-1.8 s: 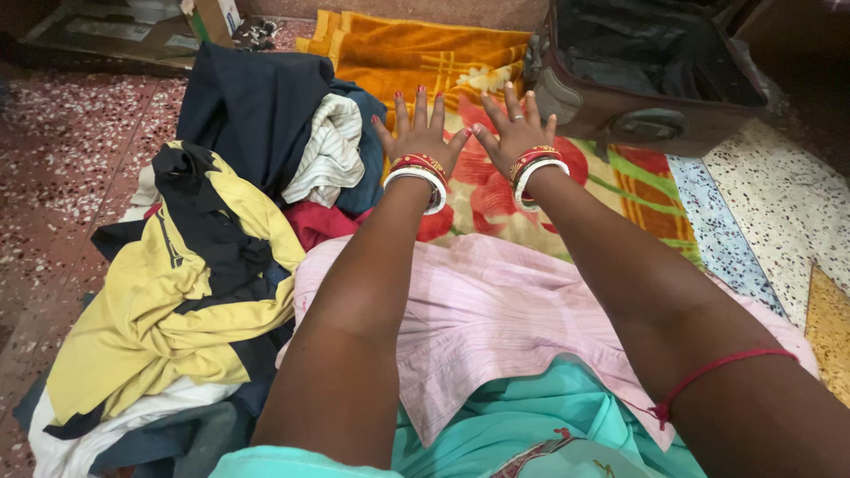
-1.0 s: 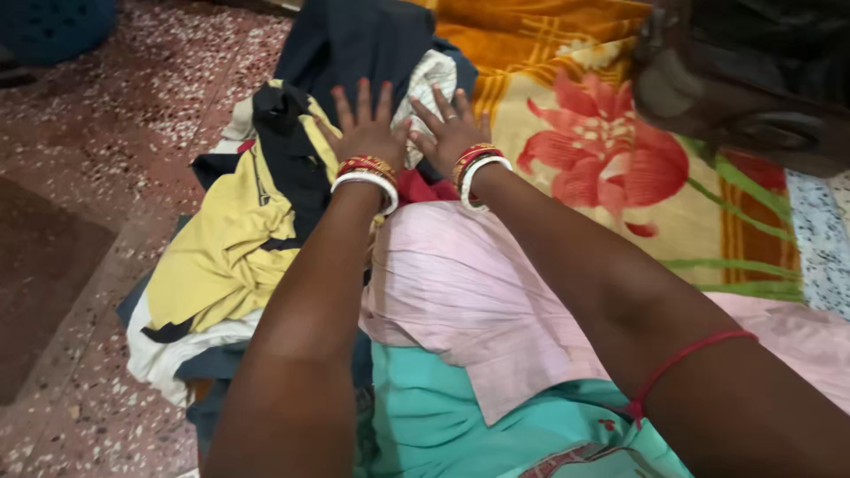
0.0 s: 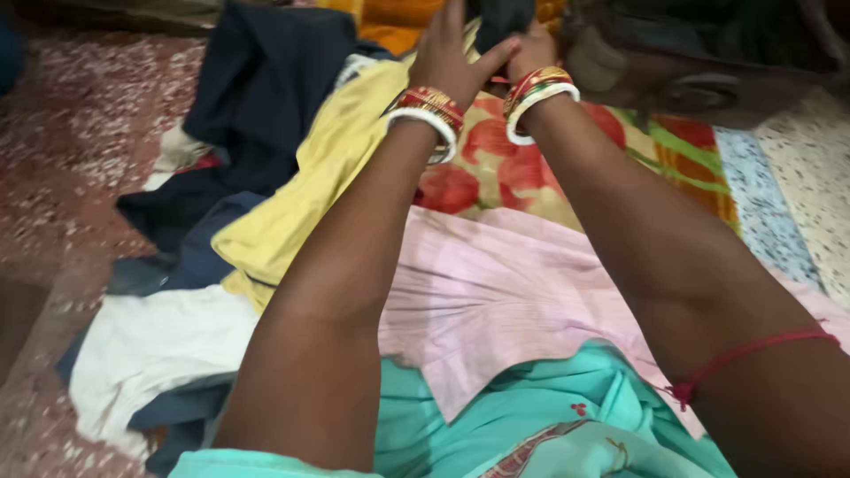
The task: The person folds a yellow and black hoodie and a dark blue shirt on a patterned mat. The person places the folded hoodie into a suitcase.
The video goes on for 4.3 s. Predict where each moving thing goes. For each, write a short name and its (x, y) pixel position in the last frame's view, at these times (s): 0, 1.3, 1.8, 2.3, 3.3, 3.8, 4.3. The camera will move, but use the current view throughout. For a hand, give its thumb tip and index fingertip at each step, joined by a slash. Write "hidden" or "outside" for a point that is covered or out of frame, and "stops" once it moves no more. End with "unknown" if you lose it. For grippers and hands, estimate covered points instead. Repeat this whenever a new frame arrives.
yellow and black hoodie: (339, 153) (677, 110) (565, 165) (574, 144) (647, 155) (629, 163) (644, 160)
left hand: (510, 51)/outside (595, 90)/(592, 79) (523, 132)/(521, 132) (547, 163)/(545, 140) (535, 124)/(565, 137) (523, 129)/(529, 138) (532, 151)/(537, 151)
right hand: (517, 14)/(511, 12) outside (599, 221)/(613, 185) (596, 164)/(610, 133) (656, 177)/(697, 139) (640, 190)/(637, 171) (609, 211)/(612, 180)

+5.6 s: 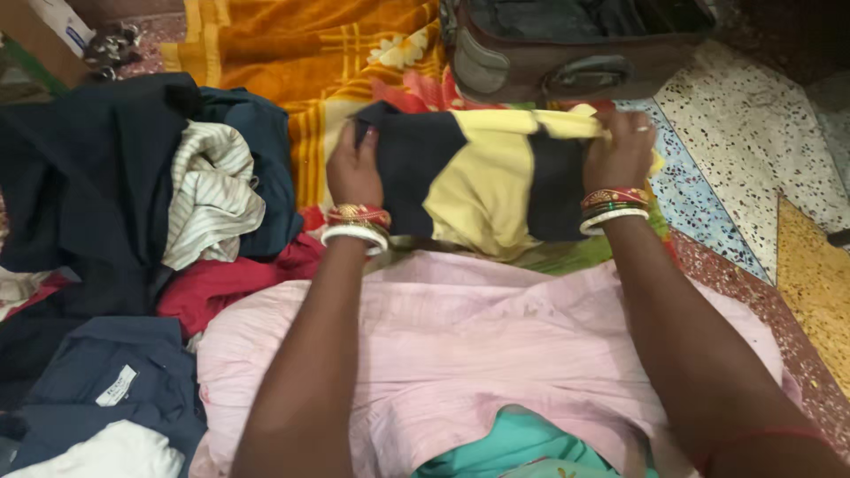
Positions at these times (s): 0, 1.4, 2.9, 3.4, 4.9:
yellow and black hoodie: (489, 175) (482, 173) (484, 202) (567, 35) (475, 179)
left hand: (371, 134)/(365, 124) (363, 137)/(358, 152) (370, 192)/(356, 190) (415, 31)/outside (351, 215)/(329, 207)
right hand: (596, 141)/(603, 127) (566, 151)/(561, 138) (530, 230)/(536, 217) (647, 107)/(658, 94) (492, 75)/(502, 49)

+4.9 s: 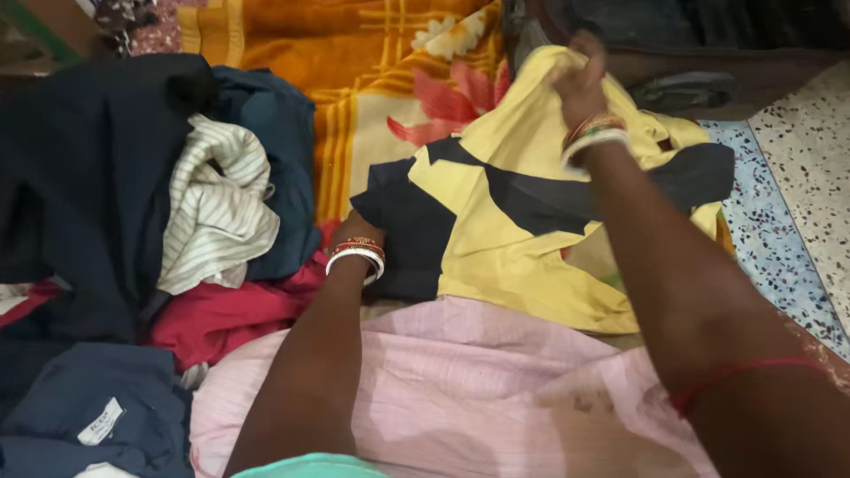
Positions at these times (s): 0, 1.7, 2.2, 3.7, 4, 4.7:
yellow and black hoodie: (525, 206) (531, 213) (531, 210) (526, 196) (549, 205) (539, 225)
left hand: (381, 232)/(358, 219) (475, 199)/(461, 173) (513, 218)/(498, 193) (484, 282)/(481, 268) (526, 279)/(509, 277) (388, 217)/(378, 218)
right hand: (559, 87)/(574, 58) (702, 101)/(709, 92) (658, 196)/(645, 175) (694, 188)/(729, 154) (672, 221)/(693, 188) (618, 227)/(643, 211)

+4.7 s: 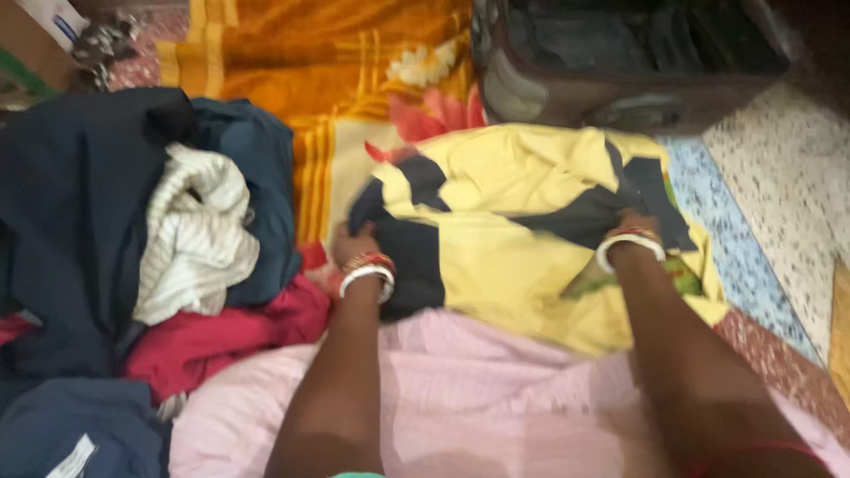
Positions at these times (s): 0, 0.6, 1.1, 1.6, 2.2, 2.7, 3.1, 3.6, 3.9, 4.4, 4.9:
yellow and black hoodie: (525, 226) (528, 226) (508, 222) (537, 229) (586, 241) (548, 182) (482, 196) (501, 206) (503, 208) (506, 199) (508, 212)
left hand: (375, 221)/(364, 222) (377, 212)/(337, 198) (351, 181)/(345, 172) (349, 172)/(345, 166) (437, 211)/(447, 195) (410, 150)/(406, 139) (366, 188)/(342, 168) (425, 235)/(411, 202) (421, 261)/(391, 213) (400, 263)/(359, 228) (356, 254)/(351, 221)
right hand: (603, 226)/(626, 210) (587, 189)/(618, 153) (600, 161)/(608, 146) (749, 225)/(748, 216) (509, 206)/(511, 178) (586, 31)/(607, 5) (533, 135)/(549, 110) (623, 99)/(641, 75) (627, 214)/(651, 197) (609, 227)/(633, 217) (730, 199)/(735, 204)

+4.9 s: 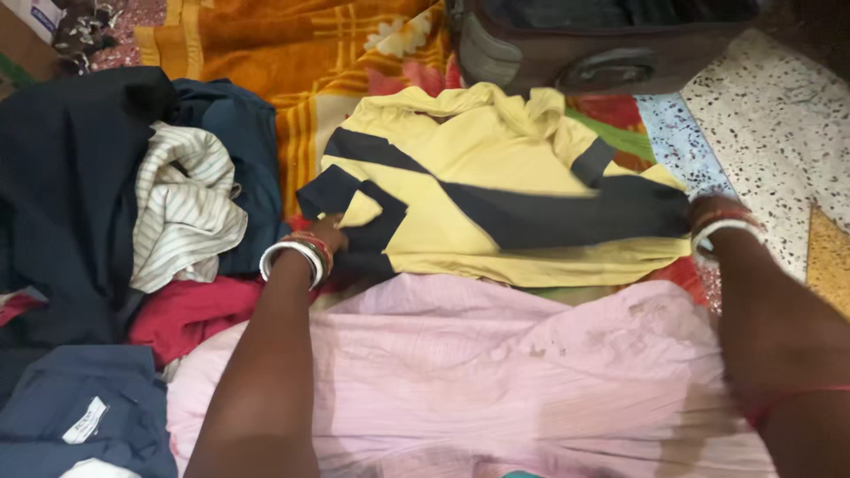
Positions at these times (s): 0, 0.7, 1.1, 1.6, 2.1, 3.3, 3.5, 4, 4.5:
yellow and black hoodie: (491, 193) (500, 196) (510, 188) (505, 195) (493, 191) (505, 192) (506, 191) (497, 194) (480, 182)
left hand: (347, 242)/(341, 212) (421, 252)/(412, 218) (413, 287)/(405, 234) (399, 258)/(403, 255) (478, 279)/(474, 229) (407, 249)/(406, 235) (392, 225)/(402, 217) (512, 272)/(486, 204) (451, 195)/(460, 205)
right hand: (703, 166)/(709, 170) (643, 118)/(655, 115) (597, 198)/(601, 196) (504, 274)/(499, 249) (522, 218)/(522, 208) (704, 171)/(690, 165) (738, 155)/(724, 144) (630, 154)/(624, 128) (580, 250)/(580, 201)

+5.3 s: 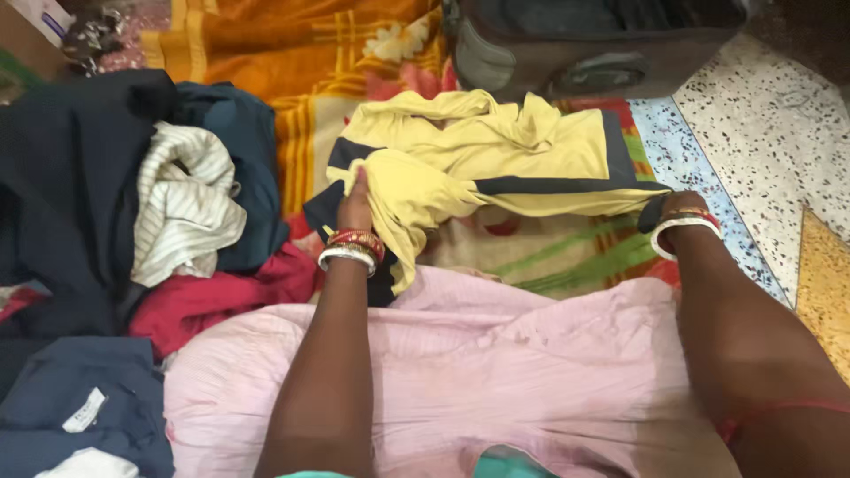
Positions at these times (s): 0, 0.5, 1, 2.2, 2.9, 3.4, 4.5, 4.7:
yellow and black hoodie: (471, 166) (474, 173) (485, 185) (488, 205) (487, 198) (490, 198) (491, 187) (501, 192)
left hand: (362, 169)/(384, 184) (422, 236)/(410, 237) (421, 241)/(403, 217) (333, 268)/(340, 268) (354, 258)/(353, 244) (349, 284)/(336, 275) (397, 219)/(390, 216) (424, 183)/(409, 171)
right hand: (663, 228)/(669, 217) (631, 195)/(648, 191) (682, 211)/(683, 211) (701, 255)/(696, 252) (661, 239)/(684, 222) (656, 255)/(658, 250) (513, 254)/(523, 241) (518, 258)/(529, 244)

